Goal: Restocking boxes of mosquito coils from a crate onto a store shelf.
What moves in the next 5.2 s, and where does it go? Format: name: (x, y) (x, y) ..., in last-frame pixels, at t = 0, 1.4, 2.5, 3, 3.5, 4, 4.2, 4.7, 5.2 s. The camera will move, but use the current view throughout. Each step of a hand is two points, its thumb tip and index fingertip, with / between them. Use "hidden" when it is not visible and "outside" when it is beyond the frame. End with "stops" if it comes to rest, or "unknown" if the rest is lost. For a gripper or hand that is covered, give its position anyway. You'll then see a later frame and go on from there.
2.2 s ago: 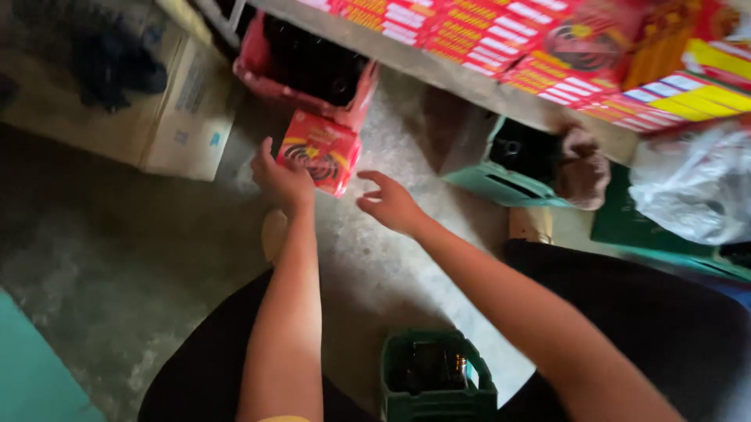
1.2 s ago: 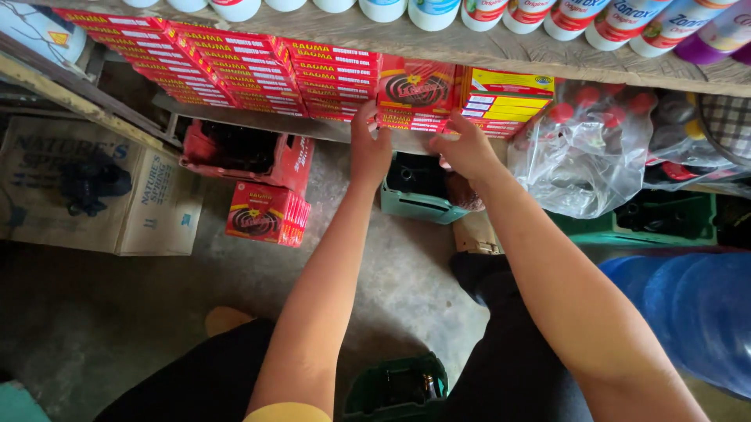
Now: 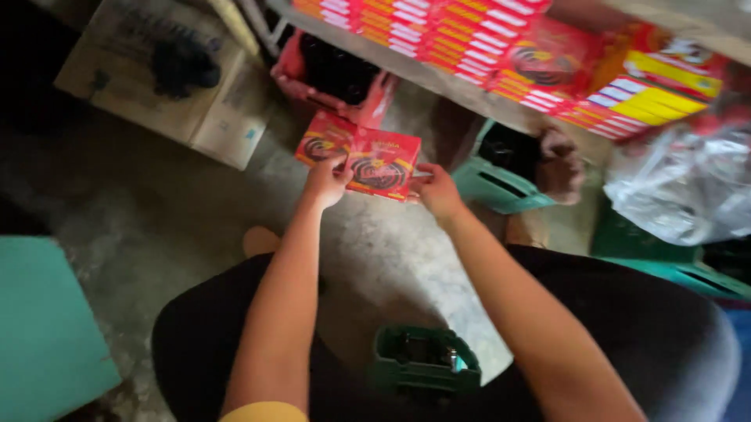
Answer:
red mosquito coil box: (383, 164) (356, 140) stops
red mosquito coil box: (549, 56) (549, 56) (549, 56) (549, 56) (549, 56) (546, 63) (544, 64) (539, 76) (474, 159)
left hand: (352, 174)/(347, 159) (344, 124)/(354, 98) (497, 108)/(490, 75) (499, 100)/(473, 70) (489, 94)/(479, 87) (497, 87)/(474, 81) (494, 80)/(471, 87) (482, 85)/(464, 88) (429, 175)/(424, 144)
right hand: (408, 182)/(417, 167) (435, 189)/(433, 181) (535, 134)/(548, 100) (525, 145)/(555, 93) (538, 141)/(575, 92) (546, 148)/(561, 103) (541, 147)/(558, 105) (557, 138)/(569, 114) (504, 168)/(533, 149)

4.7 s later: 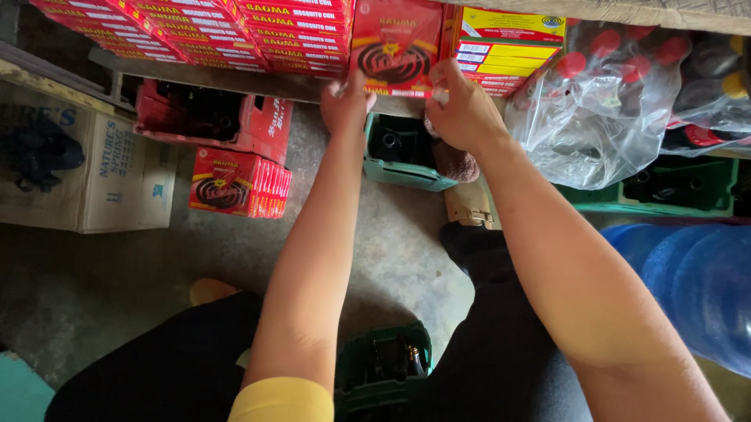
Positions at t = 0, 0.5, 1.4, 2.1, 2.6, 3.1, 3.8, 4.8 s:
red mosquito coil box: (394, 49) (363, 151) (233, 180) (236, 173) (243, 172) (225, 169) stops
red mosquito coil box: hidden (397, 48) (397, 48) (397, 48) (397, 48) (397, 48) (397, 48) (399, 81)
left hand: (356, 73)/(348, 79) (336, 178)/(326, 148) (234, 193)/(216, 179) (225, 187)/(217, 168) (237, 189)/(221, 166) (221, 166)/(217, 141) (371, 105)/(358, 68) (361, 99)/(356, 95)
right hand: (436, 106)/(438, 78) (402, 149)/(424, 121) (258, 203)/(274, 179) (266, 199)/(279, 170) (266, 201)/(274, 169) (374, 171)/(374, 160) (418, 118)/(433, 83) (427, 99)/(445, 94)

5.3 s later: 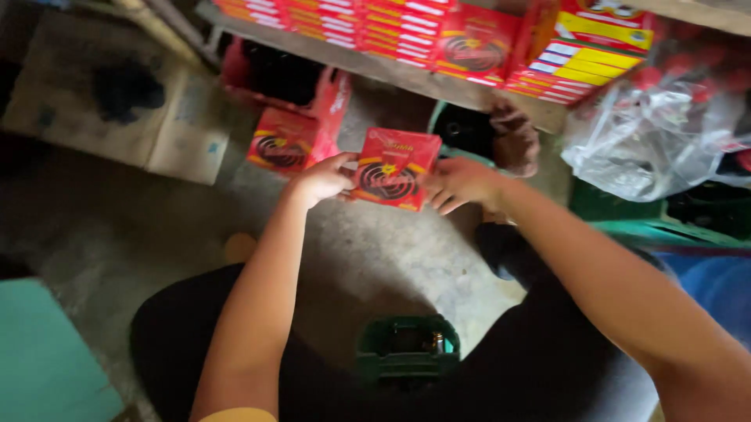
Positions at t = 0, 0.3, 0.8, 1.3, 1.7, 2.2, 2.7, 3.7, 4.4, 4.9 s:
red mosquito coil box: (394, 169) (327, 183) (282, 153) (280, 150) (280, 150) (278, 149) (257, 143) stops
left hand: (354, 186)/(361, 158) (299, 187)/(298, 162) (251, 166)/(251, 147) (254, 166)/(253, 148) (252, 165)/(252, 147) (248, 164)/(248, 144) (316, 141)/(323, 115) (429, 99)/(436, 59) (423, 108)/(421, 66) (426, 97)/(414, 63)
right hand: (427, 178)/(429, 184) (343, 203)/(350, 202) (310, 169)/(322, 161) (307, 164)/(322, 159) (304, 164)/(319, 159) (306, 173)/(319, 163) (479, 102)/(486, 89) (472, 118)/(480, 72) (459, 119)/(478, 101) (459, 106)/(470, 105)

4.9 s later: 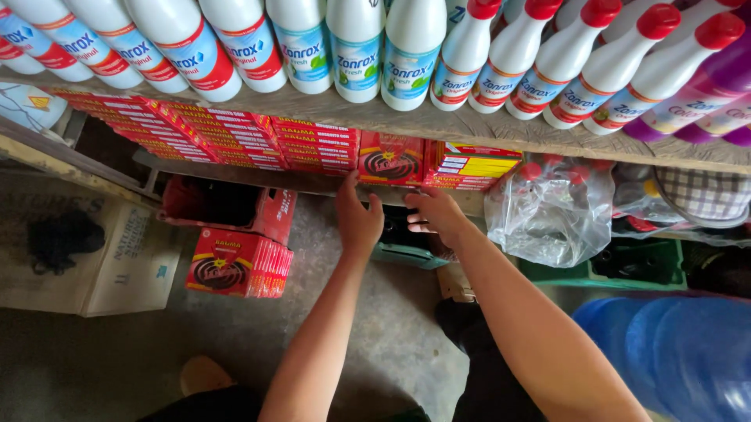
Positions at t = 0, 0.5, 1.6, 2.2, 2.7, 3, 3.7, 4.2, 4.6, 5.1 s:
red mosquito coil box: (391, 159) (390, 179) (389, 202) (412, 203) (403, 211) (357, 234) (244, 257) stops
left hand: (375, 195)/(359, 171) (368, 196)/(355, 185) (357, 205)/(352, 187) (387, 172)/(375, 149) (371, 193)/(364, 181) (331, 252)/(323, 234) (230, 268)/(234, 265) (253, 270)/(232, 247) (236, 239)/(194, 214) (319, 161)/(293, 117)
right hand: (405, 199)/(416, 193) (414, 201)/(422, 207) (410, 228)/(413, 214) (426, 231)/(428, 221) (417, 234)/(421, 222) (381, 252)/(388, 240) (291, 261)/(304, 246) (288, 263)/(300, 246) (310, 250)/(308, 235) (405, 121)/(417, 88)

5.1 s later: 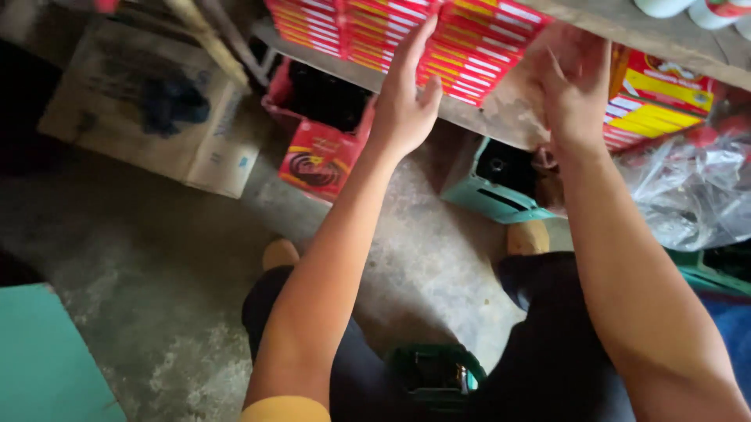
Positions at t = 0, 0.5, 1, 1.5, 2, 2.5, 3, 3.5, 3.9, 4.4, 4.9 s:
red mosquito coil box: (318, 159) (318, 159) (318, 159) (318, 159) (318, 159) (318, 159) (318, 159) (318, 159) (305, 169) (285, 167) (277, 180)
red mosquito coil box: hidden (483, 12) (491, 10) (521, 54) (431, 205) (403, 257) (389, 221) (385, 223) (367, 217) (352, 212) (351, 211)
stack of red mosquito coil boxes: (325, 202) (325, 202) (325, 202) (325, 202) (325, 202) (325, 202) (329, 201) (332, 200) (335, 199) (315, 190) (314, 197)
left hand: (434, 84)/(431, 20) (456, 45)/outside (477, 49)/outside (470, 59)/(453, 45) (410, 213)/(406, 176) (383, 268)/(371, 259) (376, 241)/(359, 233) (371, 236)/(352, 230) (356, 226)/(336, 223) (341, 226)/(321, 222) (344, 231)/(322, 227)
right hand: (544, 59)/(579, 19) (525, 47)/(504, 45) (527, 28)/(529, 15) (517, 103)/(587, 40) (459, 204)/(474, 185) (422, 259)/(428, 250) (404, 234)/(420, 218) (398, 241)/(415, 218) (379, 236)/(401, 217) (362, 229)/(382, 210) (363, 230)/(380, 208)

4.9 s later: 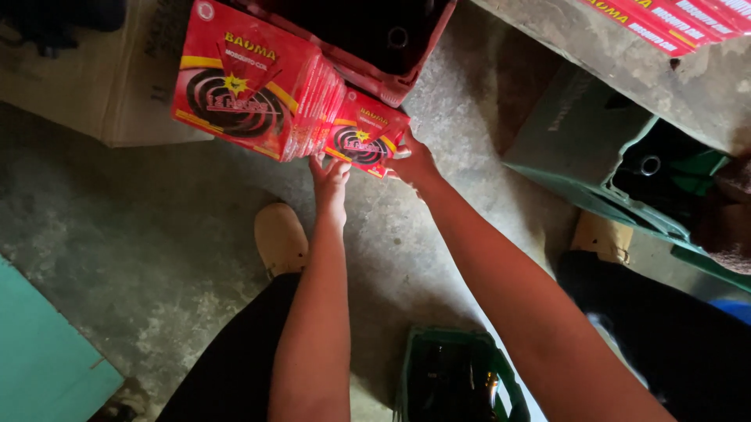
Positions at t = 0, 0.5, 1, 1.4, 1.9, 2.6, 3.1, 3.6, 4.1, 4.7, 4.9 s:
red mosquito coil box: hidden hidden hidden outside (453, 167) (371, 146) stops
left hand: (352, 160)/(319, 148) (344, 177)/(337, 167) unknown
right hand: (380, 162)/(407, 127) (408, 180)/(426, 144) unknown

